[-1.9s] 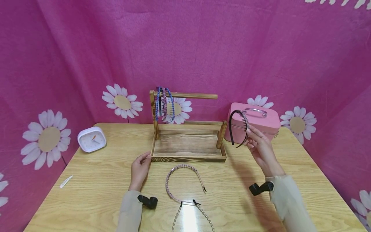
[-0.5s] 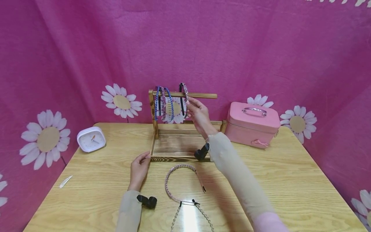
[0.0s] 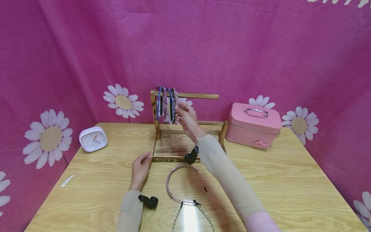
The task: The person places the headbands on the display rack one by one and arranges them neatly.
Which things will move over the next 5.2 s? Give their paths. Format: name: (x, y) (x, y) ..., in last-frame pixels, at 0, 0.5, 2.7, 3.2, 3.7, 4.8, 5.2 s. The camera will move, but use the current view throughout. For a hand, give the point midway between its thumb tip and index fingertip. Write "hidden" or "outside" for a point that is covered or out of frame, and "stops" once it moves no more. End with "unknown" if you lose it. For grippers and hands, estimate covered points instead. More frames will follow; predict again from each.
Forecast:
thin gold beaded headband: (208, 218) (208, 218) hidden hidden (177, 230) (241, 165) (248, 144)

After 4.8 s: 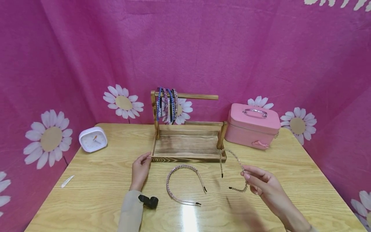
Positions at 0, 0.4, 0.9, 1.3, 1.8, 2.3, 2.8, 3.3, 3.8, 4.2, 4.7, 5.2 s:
thin gold beaded headband: (240, 165) (247, 144) (242, 125) (234, 110) (227, 97) (209, 96) (190, 98) (180, 100) stops
right hand: (244, 169) (249, 148) (243, 130) (237, 117) (227, 103) (211, 101) (192, 102) (183, 103) (181, 104) (187, 114) (189, 143) (175, 169)

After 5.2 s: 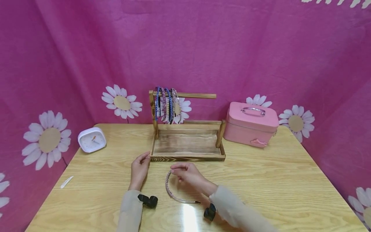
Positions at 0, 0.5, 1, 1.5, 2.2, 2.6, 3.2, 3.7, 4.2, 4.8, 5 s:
pink beaded headband: (170, 173) (172, 170) (171, 169) (174, 168) (198, 168) (214, 150) (243, 123) (234, 109) (226, 102) (220, 90) (213, 92)
right hand: (174, 168) (169, 183) (170, 189) (175, 187) (203, 173) (219, 159) (245, 132) (236, 119) (227, 110) (221, 101) (214, 102)

